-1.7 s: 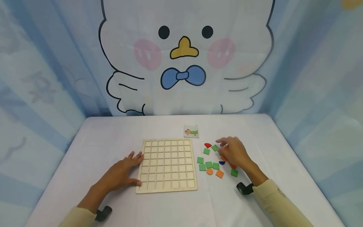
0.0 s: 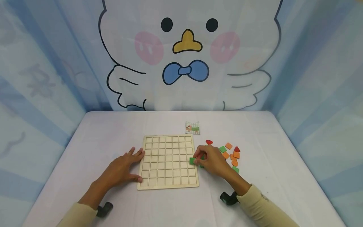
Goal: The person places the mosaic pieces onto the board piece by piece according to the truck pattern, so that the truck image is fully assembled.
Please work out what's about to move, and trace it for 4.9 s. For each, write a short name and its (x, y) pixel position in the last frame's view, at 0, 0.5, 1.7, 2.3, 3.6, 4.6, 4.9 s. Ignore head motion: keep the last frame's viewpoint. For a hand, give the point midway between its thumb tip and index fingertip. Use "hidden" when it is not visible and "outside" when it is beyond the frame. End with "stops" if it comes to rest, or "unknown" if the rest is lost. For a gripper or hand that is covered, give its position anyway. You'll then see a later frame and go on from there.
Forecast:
green square tile: hidden hidden (199, 156) (193, 155) (190, 157) stops
right hand: (195, 160) (193, 163) (201, 155) (195, 154) (193, 156) (209, 147) (207, 148)

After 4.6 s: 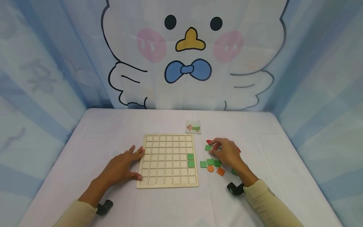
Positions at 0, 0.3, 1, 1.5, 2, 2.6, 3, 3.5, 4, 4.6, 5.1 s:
green square tile: (208, 148) (207, 149) (200, 152) (190, 157) (184, 161) stops
green square tile: (223, 149) (223, 149) (223, 149) (223, 149) (223, 149) (223, 149) (223, 149) (223, 149) (222, 148) (221, 150) (209, 153)
right hand: (210, 147) (208, 148) (203, 151) (192, 156) (186, 161) (186, 163) (187, 162) (204, 153) (221, 148) (221, 149) (210, 151)

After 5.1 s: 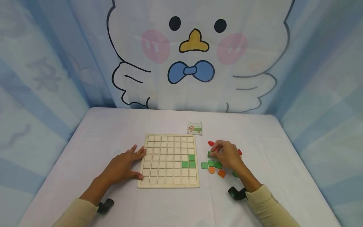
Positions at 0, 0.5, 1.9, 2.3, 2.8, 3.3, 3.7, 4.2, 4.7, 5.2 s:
green square tile: (210, 154) (190, 157) (184, 157) stops
green square tile: (205, 165) (205, 165) (205, 165) (205, 165) (203, 163) (194, 159) (183, 161) (177, 164) stops
right hand: (211, 152) (193, 154) (200, 153) (206, 161) (204, 163) (197, 157) (185, 159) (179, 162) (181, 162) (202, 159)

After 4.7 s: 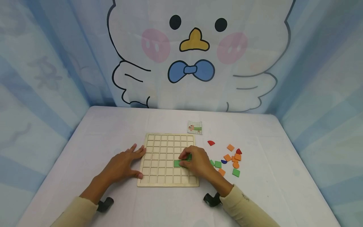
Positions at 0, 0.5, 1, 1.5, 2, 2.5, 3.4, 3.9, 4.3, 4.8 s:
green square tile: (212, 163) (211, 163) (210, 163) (205, 164) (192, 161) (179, 156) stops
right hand: (181, 161) (202, 159) (210, 162) (207, 161) (193, 158) (181, 154) (179, 155) (194, 154) (211, 156) (218, 162)

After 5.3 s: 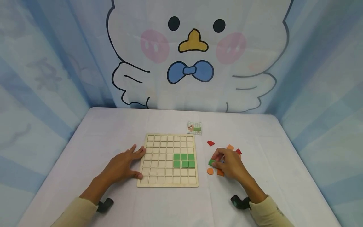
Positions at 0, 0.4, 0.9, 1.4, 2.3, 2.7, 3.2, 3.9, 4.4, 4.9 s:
green square tile: (212, 162) (200, 161) (184, 161) (171, 163) stops
right hand: (213, 161) (202, 160) (185, 160) (172, 161) (174, 161) (187, 157) (207, 150) (225, 146) (236, 150) (242, 159)

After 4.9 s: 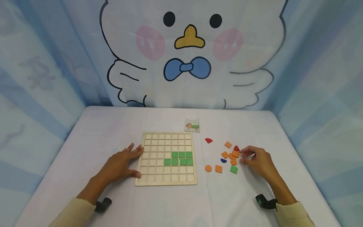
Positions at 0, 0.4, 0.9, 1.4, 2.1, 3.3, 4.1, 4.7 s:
green square tile: (234, 170) (233, 170) (228, 171) (214, 164) (185, 158) (167, 155) stops
right hand: (240, 156) (236, 168) (229, 169) (217, 162) (189, 155) (169, 153) (184, 150) (208, 146)

